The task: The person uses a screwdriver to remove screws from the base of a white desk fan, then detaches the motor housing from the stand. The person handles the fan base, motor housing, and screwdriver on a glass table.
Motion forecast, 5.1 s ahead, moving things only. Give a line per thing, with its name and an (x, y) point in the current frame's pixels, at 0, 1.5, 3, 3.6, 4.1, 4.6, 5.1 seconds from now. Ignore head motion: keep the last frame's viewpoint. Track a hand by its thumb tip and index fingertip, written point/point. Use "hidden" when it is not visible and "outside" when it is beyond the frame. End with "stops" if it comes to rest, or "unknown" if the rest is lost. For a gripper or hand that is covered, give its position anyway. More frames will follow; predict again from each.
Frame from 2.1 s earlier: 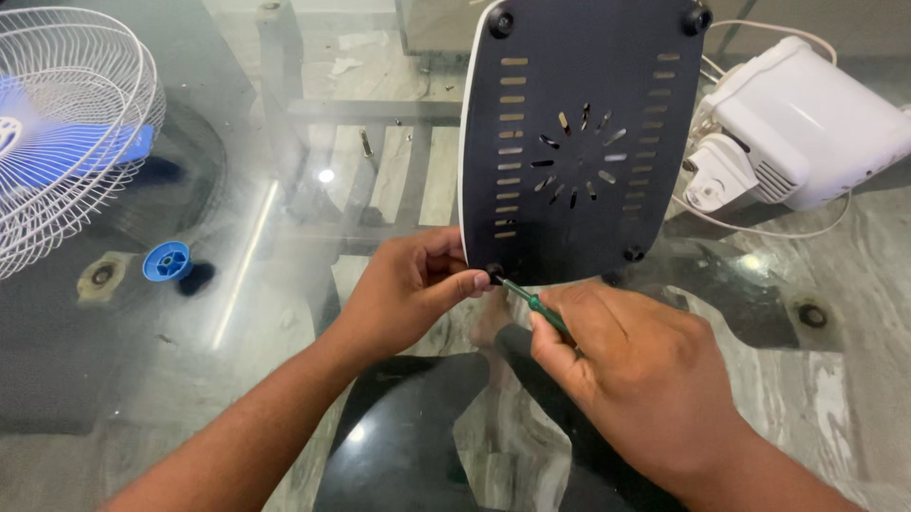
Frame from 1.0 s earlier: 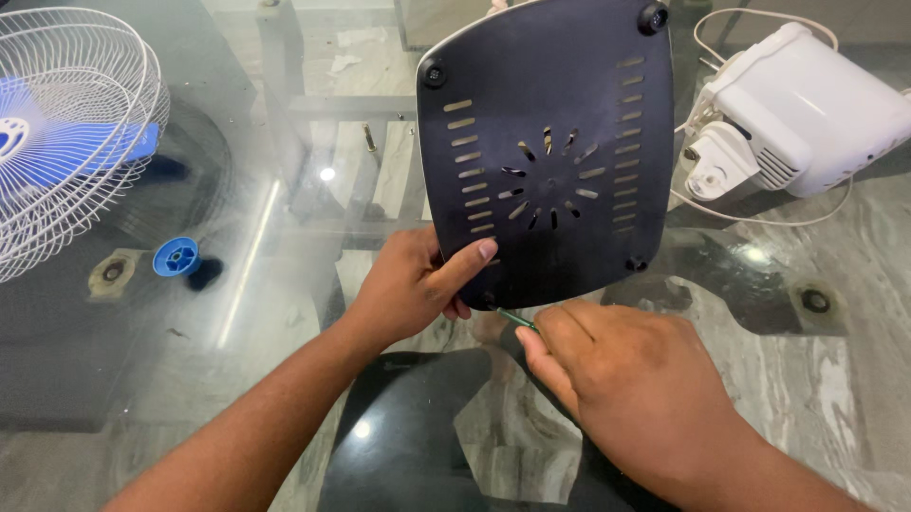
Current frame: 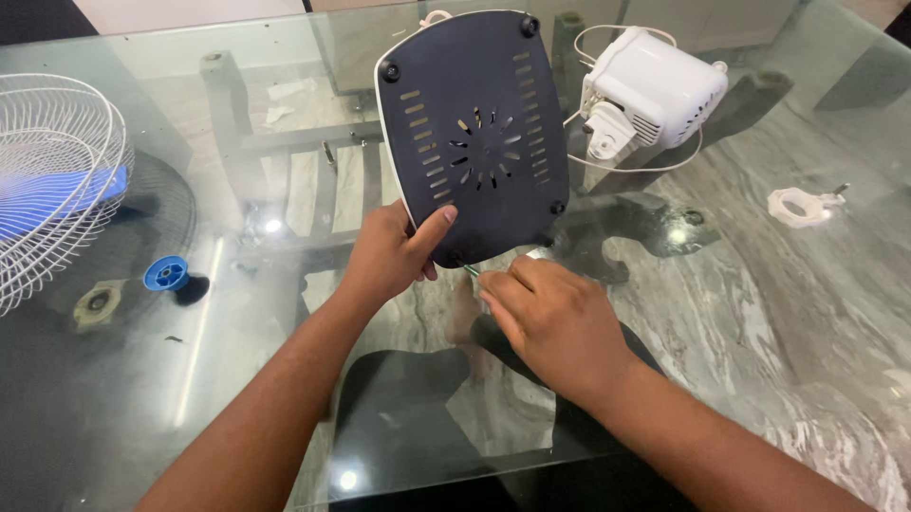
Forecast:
white fan base with stand and dark underside: (475, 139) (463, 148) (464, 158) stops
green-handled screwdriver: (480, 277) (461, 282) (458, 287) (468, 288) (475, 289) (454, 292) (473, 294)
left hand: (449, 210)/(440, 228) (445, 216)/(438, 234) (443, 226)/(435, 253) stops
right hand: (488, 303)/(491, 287) (487, 315)/(468, 285) (462, 293)/(477, 296) (472, 311)/(466, 302) (467, 297)/(482, 278) (455, 298)/(463, 299) (464, 294)/(473, 293)

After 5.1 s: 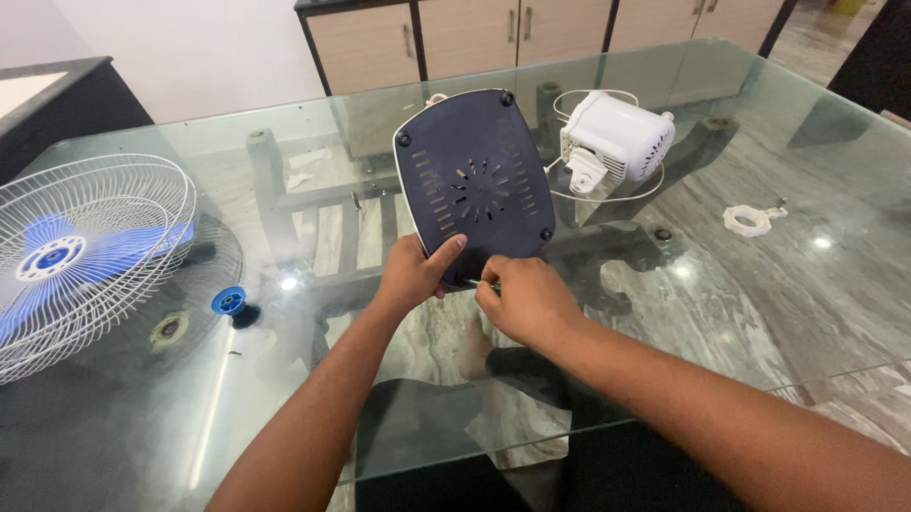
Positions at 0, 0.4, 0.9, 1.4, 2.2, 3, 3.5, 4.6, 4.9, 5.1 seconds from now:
white fan base with stand and dark underside: (475, 182) (476, 182) (476, 184) (475, 182) (472, 181) (473, 183) (463, 178) (477, 200) (486, 207) (488, 210)
green-handled screwdriver: (490, 286) (485, 287) (481, 287) (477, 283) hidden (560, 144) (541, 189) (566, 181) stops
left hand: (460, 238)/(455, 255) (462, 240)/(457, 256) (463, 239)/(458, 260) (463, 241)/(457, 260) (461, 239)/(458, 261) (453, 236)/(451, 238) (443, 231)/(436, 224) (480, 271)/(470, 224) (498, 296)/(499, 245) (508, 292)/(509, 246)
right hand: (483, 285)/(490, 286) (483, 296)/(486, 288) (486, 299)/(489, 292) (483, 300)/(490, 293) (475, 283)/(483, 288) (542, 137)/(544, 157) (529, 181)/(515, 185) (539, 182)/(542, 178) (546, 186)/(544, 179) (546, 188)/(540, 182)

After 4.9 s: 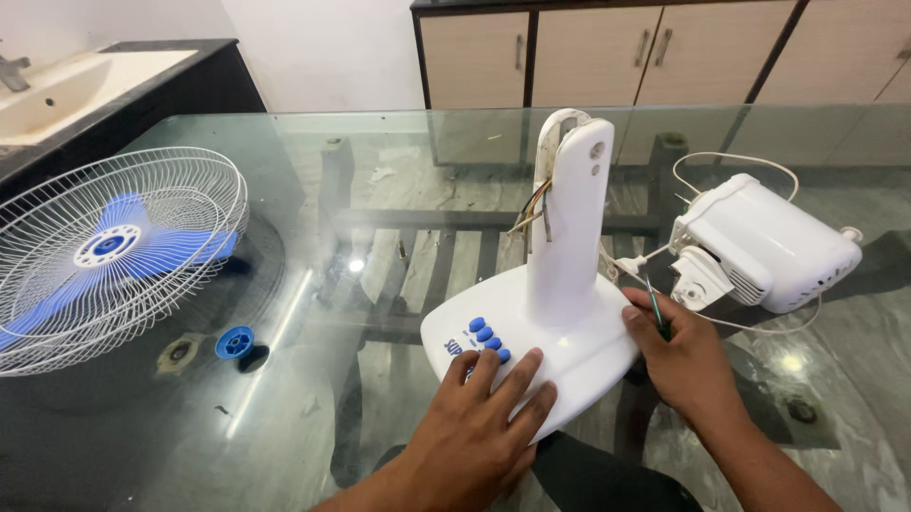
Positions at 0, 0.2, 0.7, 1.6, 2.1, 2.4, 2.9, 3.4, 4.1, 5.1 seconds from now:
white fan base with stand and dark underside: (544, 326) (546, 332) (544, 337) (547, 336) (553, 346) (548, 348) (541, 341) (535, 360) (535, 384) (528, 395)
green-handled screwdriver: (656, 309) (653, 315) (655, 314) (658, 311) (678, 300) (655, 306) (642, 314) (633, 336) (621, 299) (639, 317)
left hand: (530, 457)/(547, 393) (543, 460)/(558, 402) (547, 460)/(554, 404) (561, 474)/(560, 419) (549, 439)/(556, 416) (469, 342)/(486, 320) (463, 323)/(479, 322) (490, 337)/(456, 290) (445, 415)/(423, 369) (492, 505)/(431, 411)
right hand: (629, 314)/(629, 298) (628, 318)/(623, 302) (629, 318)/(621, 304) (633, 321)/(628, 309) (653, 300)/(637, 292) (642, 304)/(639, 297) (613, 317)/(637, 302) (598, 342)/(625, 353) (618, 311)/(615, 291) (613, 320)/(608, 318)

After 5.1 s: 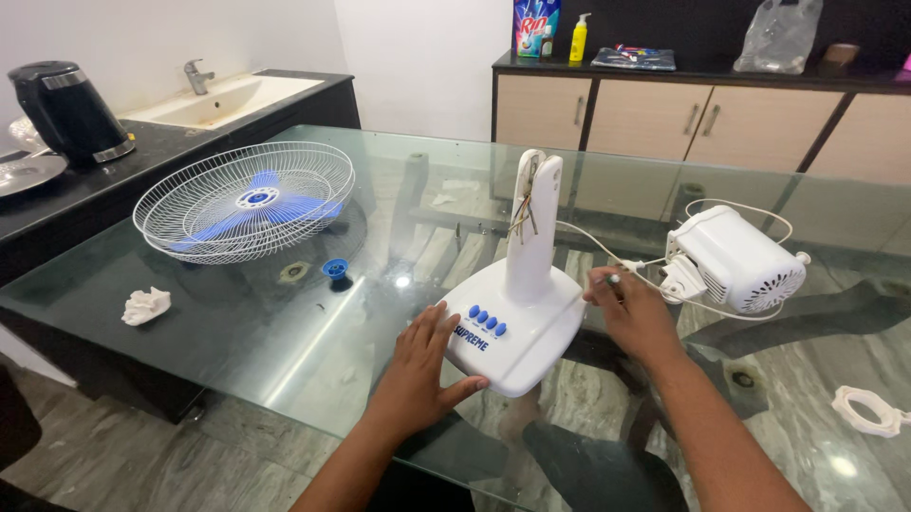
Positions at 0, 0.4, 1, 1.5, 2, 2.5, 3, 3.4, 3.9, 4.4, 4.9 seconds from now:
white fan base with stand and dark underside: (520, 306) (516, 304) (516, 304) (516, 304) (516, 304) (516, 304) (516, 304) (516, 304) (497, 281) (440, 248) (508, 294)
green-handled screwdriver: (612, 279) (618, 268) (594, 282) (586, 283) (576, 286) (591, 286) (614, 280) (597, 289) (621, 274) (598, 278) (604, 328)
left hand: (483, 385)/(453, 316) (481, 384)/(465, 318) (484, 387)/(469, 323) (484, 390)/(469, 321) (482, 390)/(468, 322) (483, 389)/(469, 322) (485, 387)/(472, 320) (511, 359)/(467, 310) (513, 237)/(497, 235) (400, 223)/(436, 235) (474, 261)/(491, 287)
right hand: (591, 275)/(592, 281) (608, 261)/(605, 270) (578, 280)/(585, 285) (575, 274)/(582, 285) (567, 280)/(571, 287) (584, 275)/(586, 289) (598, 270)/(591, 290) (587, 273)/(582, 297) (608, 257)/(603, 264) (572, 276)/(576, 254) (585, 297)/(576, 289)

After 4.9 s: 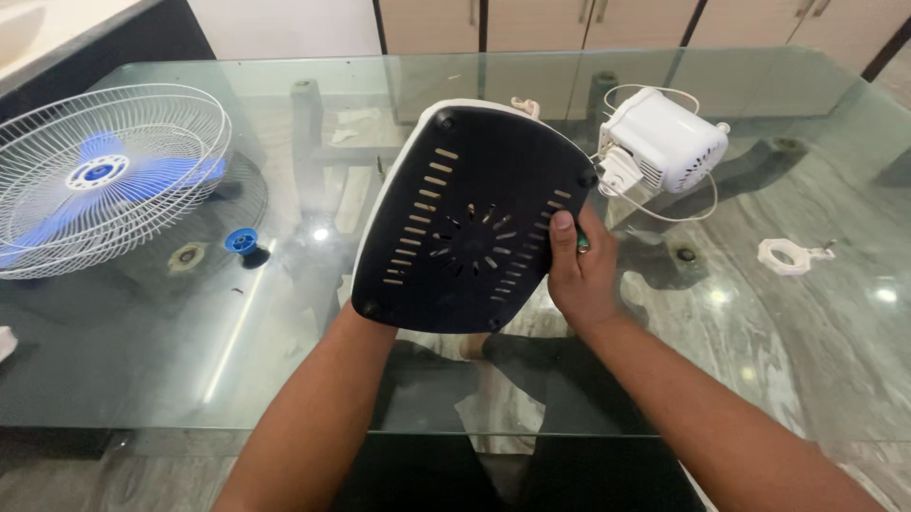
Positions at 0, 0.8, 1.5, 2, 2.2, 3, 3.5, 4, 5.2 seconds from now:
white fan base with stand and dark underside: (470, 225) (507, 222) (479, 226) (461, 236) (461, 240) (491, 227) (496, 224) (497, 208) (540, 186)
green-handled screwdriver: (582, 242) (610, 212) (516, 263) (455, 183) (454, 181) (429, 145) (432, 144) (491, 217) (525, 297)
left hand: (418, 193)/(443, 218) (391, 137)/(445, 117) (430, 157)/(438, 112) (427, 156)/(440, 127) (425, 157)/(439, 131) (456, 178)/(444, 112) (459, 177)/(445, 115) (460, 180)/(439, 117) (506, 250)/(506, 241)
right hand: (561, 213)/(543, 205) (589, 181)/(581, 196) (513, 272)/(526, 251) (440, 186)/(453, 162) (441, 185)/(449, 161) (467, 177)/(451, 146) (442, 164)/(464, 162) (481, 223)/(488, 207) (525, 315)/(528, 300)

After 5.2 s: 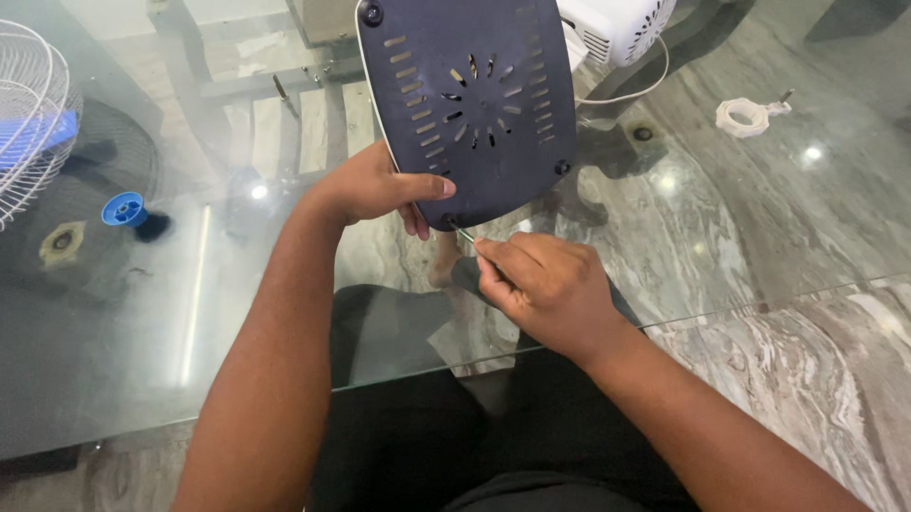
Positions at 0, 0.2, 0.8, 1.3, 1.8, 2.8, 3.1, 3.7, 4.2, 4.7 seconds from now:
white fan base with stand and dark underside: (473, 102) (471, 101) (476, 100) (484, 119) (478, 104) (477, 117) (474, 100) (472, 106) (456, 123) (464, 123)
green-handled screwdriver: (477, 243) (473, 250) (470, 230) (490, 235) (504, 225) (805, 271) (846, 253) (676, 149) (612, 241) (614, 229)
left hand: (447, 190)/(447, 178) (447, 193)/(447, 182) (446, 185)/(447, 174) (447, 179)/(448, 159) (450, 173)/(450, 159) (445, 184)/(444, 174) (443, 187)/(445, 176) (448, 203)/(444, 196) (438, 209)/(439, 187) (439, 208)/(439, 179)
right hand: (481, 264)/(481, 246) (474, 266)/(474, 247) (472, 240)/(474, 227) (477, 232)/(479, 220) (489, 221)/(486, 214) (724, 184)/(679, 113) (751, 147)/(698, 73) (658, 169)/(640, 122) (603, 245)/(605, 220) (607, 231)/(607, 207)

